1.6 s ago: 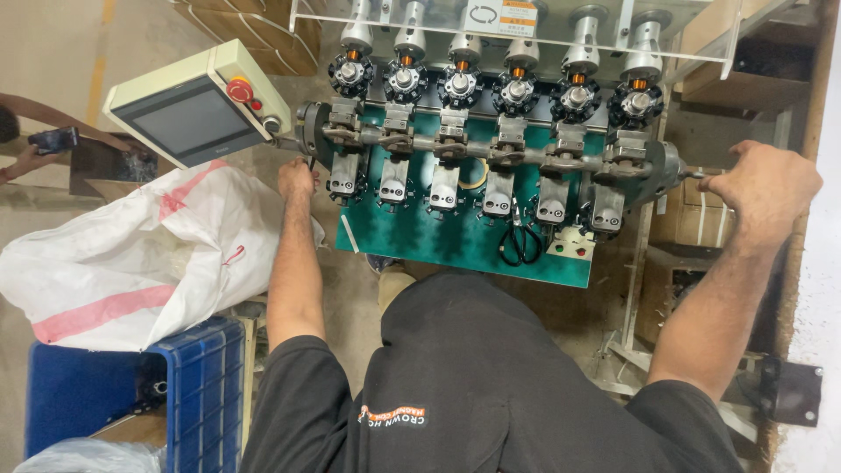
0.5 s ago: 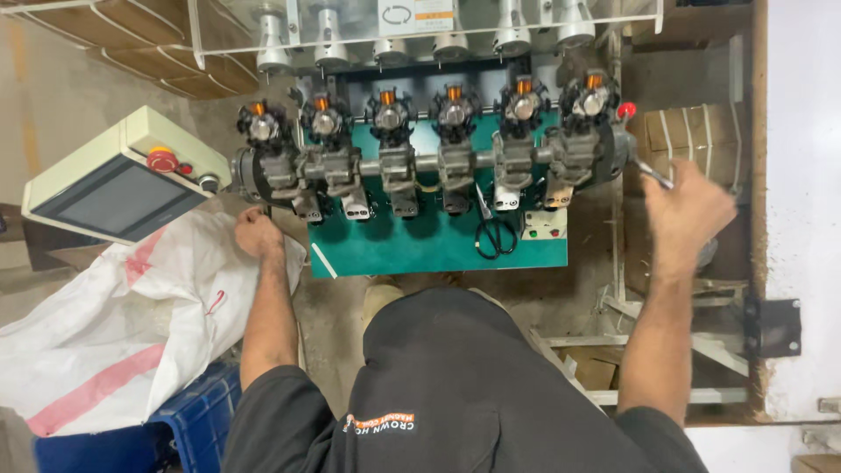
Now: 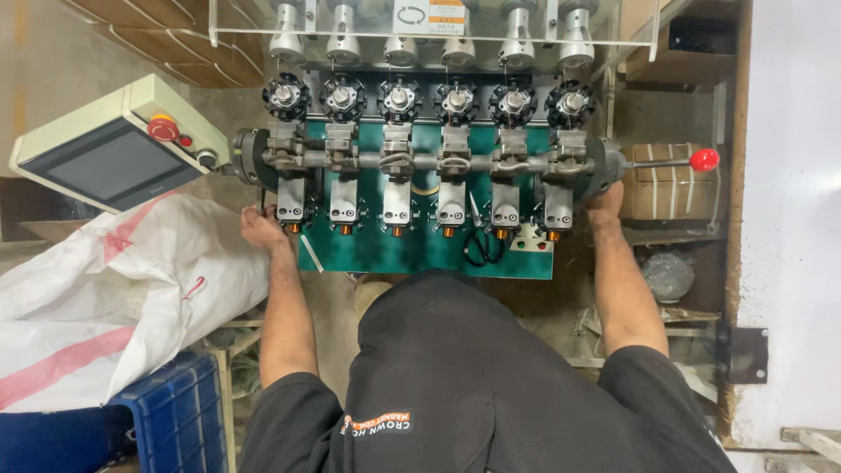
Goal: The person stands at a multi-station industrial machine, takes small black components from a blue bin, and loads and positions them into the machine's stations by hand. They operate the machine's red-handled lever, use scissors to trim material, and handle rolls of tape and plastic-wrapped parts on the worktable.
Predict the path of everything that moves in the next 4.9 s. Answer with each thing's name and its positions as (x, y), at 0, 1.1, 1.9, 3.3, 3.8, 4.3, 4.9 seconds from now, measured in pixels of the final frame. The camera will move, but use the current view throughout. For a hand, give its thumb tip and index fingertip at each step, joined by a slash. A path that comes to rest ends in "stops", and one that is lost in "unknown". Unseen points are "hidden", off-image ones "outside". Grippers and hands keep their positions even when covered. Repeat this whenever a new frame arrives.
short lever with red ball knob: (261, 208) (249, 219) stops
roll of masking tape: (424, 183) (426, 184) (325, 257) (359, 293) (347, 294) (352, 300) (336, 295)
left hand: (237, 197)/(249, 191) (243, 220)/(275, 209) (326, 233)/(341, 235) (375, 278)/(371, 272) (368, 236)/(359, 223) (371, 282)/(365, 276) (366, 239)/(351, 224)
right hand: (581, 164)/(589, 149) (415, 207)/(417, 188) (350, 272)/(352, 261) (373, 284)/(365, 274) (361, 271)/(361, 272) (369, 282)/(361, 276) (357, 271)/(351, 269)

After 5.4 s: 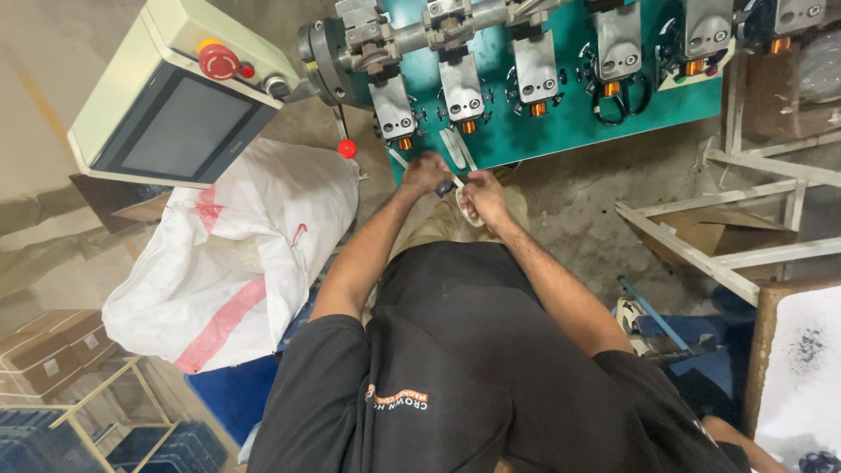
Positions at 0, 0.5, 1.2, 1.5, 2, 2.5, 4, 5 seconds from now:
roll of masking tape: (468, 205) (464, 208) (449, 204) (459, 202) (452, 198) (442, 206) (437, 212) (432, 212)
left hand: (464, 171)/(455, 168) (456, 128)/(440, 117) (435, 125)/(433, 118) (462, 179)/(450, 182) (455, 184)/(452, 183) (431, 135)/(432, 129) (413, 139)/(405, 140) (438, 196)/(429, 195)
right hand: (461, 180)/(462, 166) (460, 173)/(453, 172) (442, 167)/(439, 169) (451, 185)/(435, 167) (449, 186)/(445, 169) (439, 169)/(437, 172) (430, 181)/(431, 183) (431, 194)/(425, 178)

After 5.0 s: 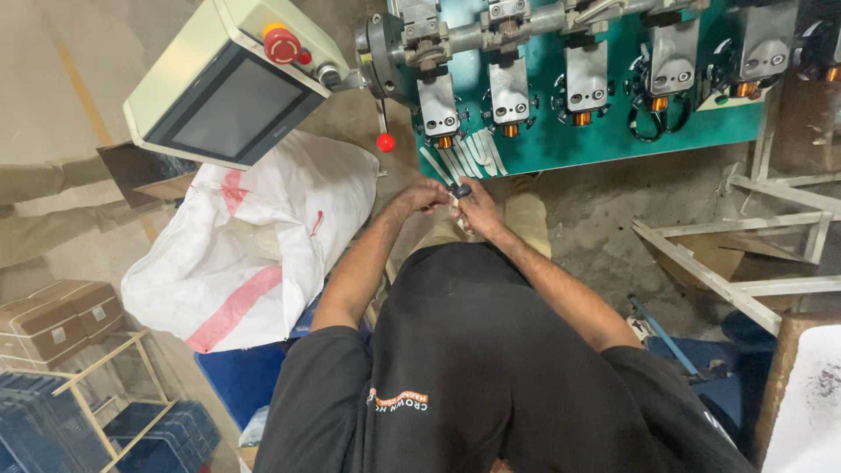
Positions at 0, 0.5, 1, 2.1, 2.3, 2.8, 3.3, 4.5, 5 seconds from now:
roll of masking tape: (459, 213) (461, 216) (541, 172) (572, 91) stops
black-handled scissors: (658, 114) (658, 114) (658, 114) (655, 123) (666, 184) outside outside outside outside
left hand: (464, 198)/(455, 197) (435, 148)/(414, 147) (446, 135)/(425, 136) (427, 185)/(425, 199) (457, 169)/(459, 171) (778, 89)/(785, 76) outside outside outside
right hand: (457, 196)/(453, 179) (455, 180)/(452, 181) (534, 173)/(535, 153) (630, 136)/(635, 141) (636, 192)/(635, 202) outside outside outside outside

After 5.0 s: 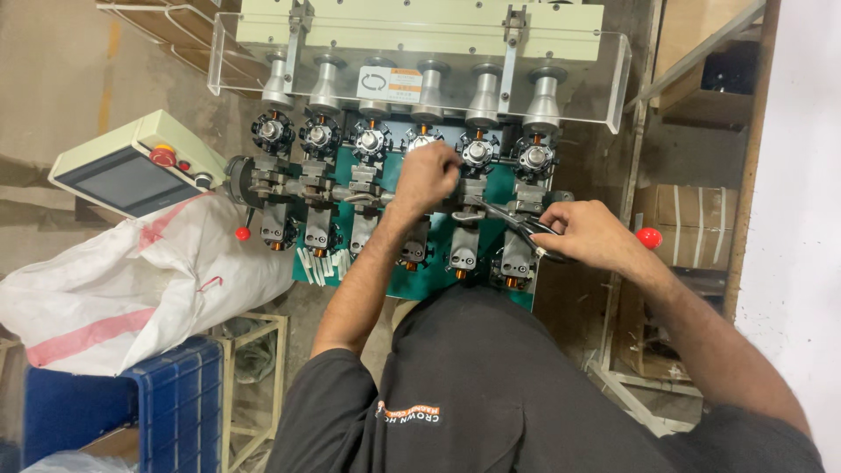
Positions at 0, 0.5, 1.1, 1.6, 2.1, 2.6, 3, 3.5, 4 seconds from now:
black-handled scissors: (522, 226) (470, 199) (477, 214) (465, 214) (375, 188) (408, 205) (353, 183) (323, 193) (332, 194)
left hand: (453, 163)/(458, 160) (420, 156)/(411, 158) (399, 133)/(401, 131) (408, 173)/(415, 166) (385, 147)/(385, 146) (366, 163)/(372, 157) (330, 149)/(325, 147) (336, 128)/(338, 124) (311, 158)/(314, 148)
right hand: (536, 239)/(547, 228) (485, 217)/(499, 197) (491, 230)/(504, 215) (484, 229)/(495, 220) (400, 205)/(423, 192) (438, 226)/(458, 215) (390, 206)/(409, 186) (362, 214)/(386, 207) (374, 209)/(395, 200)

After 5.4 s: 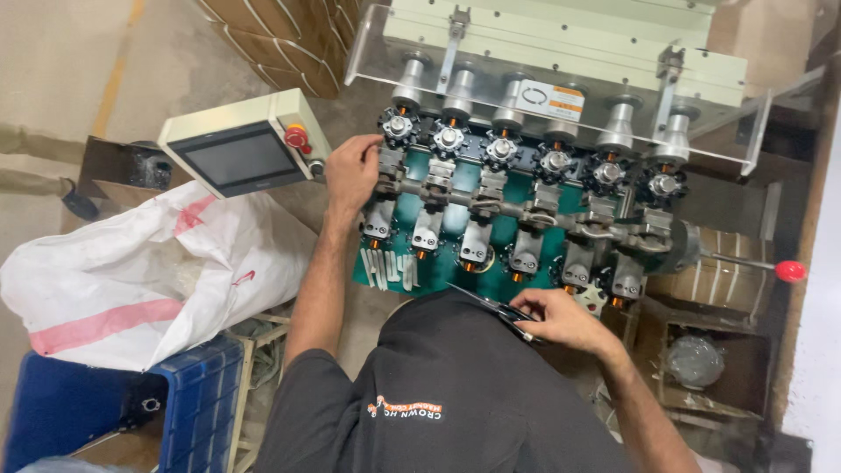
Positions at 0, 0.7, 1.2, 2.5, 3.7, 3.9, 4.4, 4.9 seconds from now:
black-handled scissors: (505, 311) (524, 285) (528, 293) stops
black stator with copper coil: (378, 231) (378, 231) (365, 239) (389, 277) (379, 284) (362, 303) (360, 302) (386, 288)
strip of masking tape: (415, 272) (415, 272) (415, 272) (415, 272) (415, 272) (414, 278) (384, 293) (403, 282)
left hand: (373, 150)/(378, 140) (333, 241)/(337, 231) (360, 186)/(385, 192) (388, 246)/(408, 249) (385, 282)/(385, 274) (371, 300)/(373, 296) (382, 307)/(371, 284) (409, 292)/(405, 266)
right hand: (518, 327)/(514, 313) (487, 307)/(487, 301) (397, 212)/(383, 218) (436, 270)/(432, 262) (426, 298)/(426, 306) (417, 289)/(415, 297) (406, 298)/(417, 305) (421, 291)/(422, 272)

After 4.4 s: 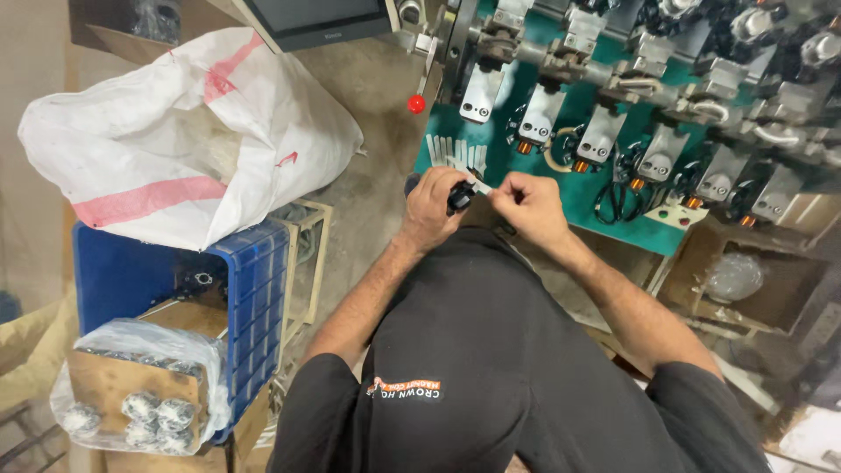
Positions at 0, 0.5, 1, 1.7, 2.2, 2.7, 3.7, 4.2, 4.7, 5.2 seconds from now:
black stator with copper coil: (457, 196) (504, 176) (496, 199) hidden hidden hidden hidden hidden hidden hidden
black stator with copper coil: (531, 134) (531, 134) (531, 134) (542, 139) (516, 184) (511, 179) (469, 172) (440, 190) (464, 185) (438, 192)
strip of masking tape: (481, 187) (534, 182) hidden hidden hidden hidden hidden hidden hidden hidden
strip of masking tape: (481, 159) (481, 159) (481, 159) (481, 159) (481, 159) (481, 159) (481, 159) (481, 159) (481, 159) (484, 182)
left hand: (465, 202)/(463, 174) (515, 188)/(515, 156) (506, 179)/(505, 179) (523, 93)/(538, 95) (507, 188)/(508, 171) (501, 166)/(504, 163) (472, 164)/(471, 157) (452, 193)/(449, 179) (470, 192)/(463, 166) (446, 197)/(441, 180)
right hand: (491, 193)/(502, 202) (535, 188)/(540, 164) (507, 190)/(513, 185) (563, 130)/(531, 124) (519, 151)/(501, 165) (524, 175)/(516, 167) (509, 183)/(505, 195) (489, 175)/(489, 180) (497, 183)/(496, 191) (486, 193)/(489, 201)

